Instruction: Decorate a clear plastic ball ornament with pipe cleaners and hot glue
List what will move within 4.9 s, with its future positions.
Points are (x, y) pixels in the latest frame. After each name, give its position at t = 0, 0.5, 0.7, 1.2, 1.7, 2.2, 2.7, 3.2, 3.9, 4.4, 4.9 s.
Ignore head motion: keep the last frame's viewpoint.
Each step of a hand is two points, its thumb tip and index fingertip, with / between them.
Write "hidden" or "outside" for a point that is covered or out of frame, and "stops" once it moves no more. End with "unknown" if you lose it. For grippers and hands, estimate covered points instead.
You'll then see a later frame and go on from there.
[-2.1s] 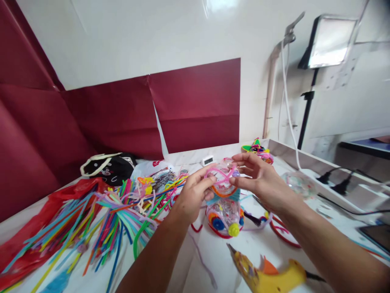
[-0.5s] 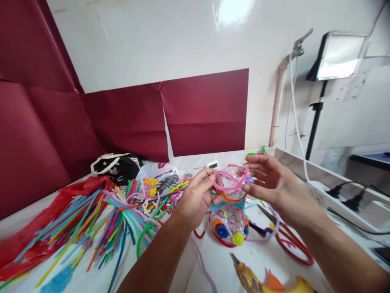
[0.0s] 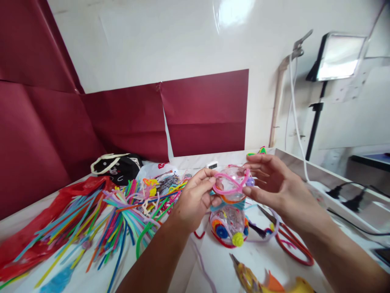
clear plastic ornament with pink and orange pipe cleaners: (232, 184) (232, 184) (233, 184) (233, 184) (233, 184) (232, 184) (233, 183) (236, 184) (242, 184) stops
left hand: (219, 178)/(218, 177) (219, 181)/(217, 178) (219, 181)/(217, 180) (218, 182)/(217, 180) (218, 182)/(219, 180) (217, 181)/(218, 179) (218, 180)/(219, 178) (223, 181)/(221, 178) (225, 178)/(225, 170) (224, 186)/(233, 175) (223, 189)/(231, 177)
right hand: (242, 188)/(249, 162) (245, 191)/(253, 161) (245, 193)/(253, 160) (247, 194)/(254, 161) (246, 194)/(253, 160) (244, 193)/(248, 161) (242, 188)/(242, 161) (245, 185)/(240, 162) (253, 184)/(246, 159) stops

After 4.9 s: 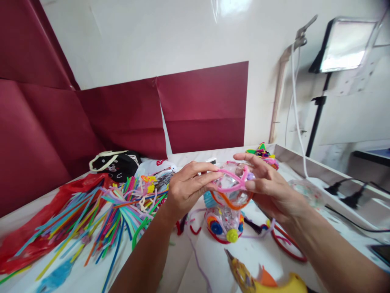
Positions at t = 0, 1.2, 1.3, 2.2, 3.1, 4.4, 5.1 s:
clear plastic ornament with pink and orange pipe cleaners: (232, 185) (235, 184) (235, 184) (235, 182) (236, 178) (240, 178) (240, 183)
left hand: (215, 187)/(223, 175) (220, 181)/(225, 166) (220, 180)/(225, 166) (221, 177)/(226, 167) (222, 173)/(224, 165) (223, 173)/(223, 170) (218, 180)/(216, 182)
right hand: (243, 185)/(237, 159) (246, 183)/(239, 156) (246, 183)/(239, 155) (245, 180)/(241, 155) (246, 178)/(244, 155) (249, 184)/(249, 148) (248, 193)/(247, 151)

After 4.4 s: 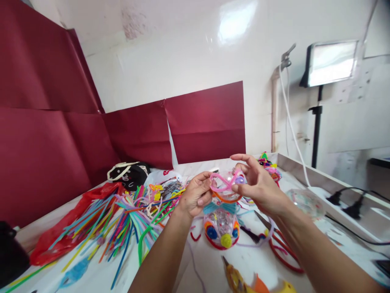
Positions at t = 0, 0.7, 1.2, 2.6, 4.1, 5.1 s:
left hand: (213, 181)/(214, 178) (208, 186)/(208, 188) (209, 187)/(210, 189) (211, 185)/(212, 188) (207, 180)/(206, 183) (207, 179)/(207, 184)

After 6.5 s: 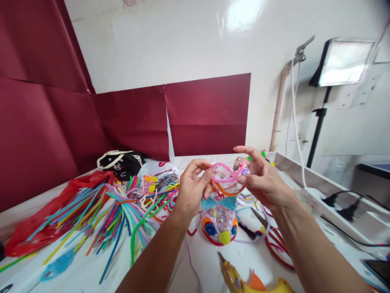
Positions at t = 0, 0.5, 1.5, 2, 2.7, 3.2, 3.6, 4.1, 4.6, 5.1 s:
clear plastic ornament with pink and orange pipe cleaners: (228, 178) (226, 174) (226, 172) (226, 172) (222, 173) (219, 170) stops
left hand: (215, 169)/(210, 168) (210, 169)/(217, 163) (222, 177)/(217, 161) (222, 177)/(215, 160) (217, 174)/(211, 162) (215, 171)/(208, 162) stops
right hand: (237, 180)/(237, 151) (230, 180)/(238, 150) (227, 178)/(236, 150) (227, 177)/(236, 150) (224, 184)/(231, 152) (223, 179)/(228, 158) (223, 177)/(227, 157) (221, 176)/(224, 156) (219, 175)/(226, 153) (220, 175)/(228, 149)

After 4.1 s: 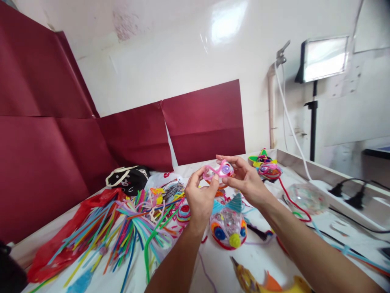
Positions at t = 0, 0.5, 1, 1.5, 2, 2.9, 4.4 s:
right hand: (222, 180)/(222, 161) (219, 179)/(223, 157) (220, 179)/(225, 154) (220, 180)/(225, 154) (221, 175)/(227, 155) stops

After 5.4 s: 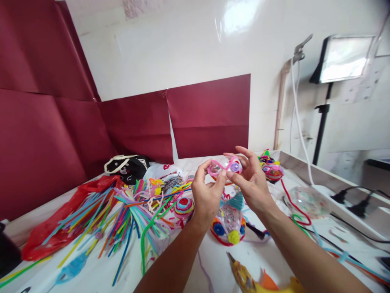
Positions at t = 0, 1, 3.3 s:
clear plastic ornament with pink and orange pipe cleaners: (225, 168) (221, 172) (211, 174)
left hand: (223, 171)/(213, 161) (221, 170)/(217, 161) (208, 169)/(207, 163)

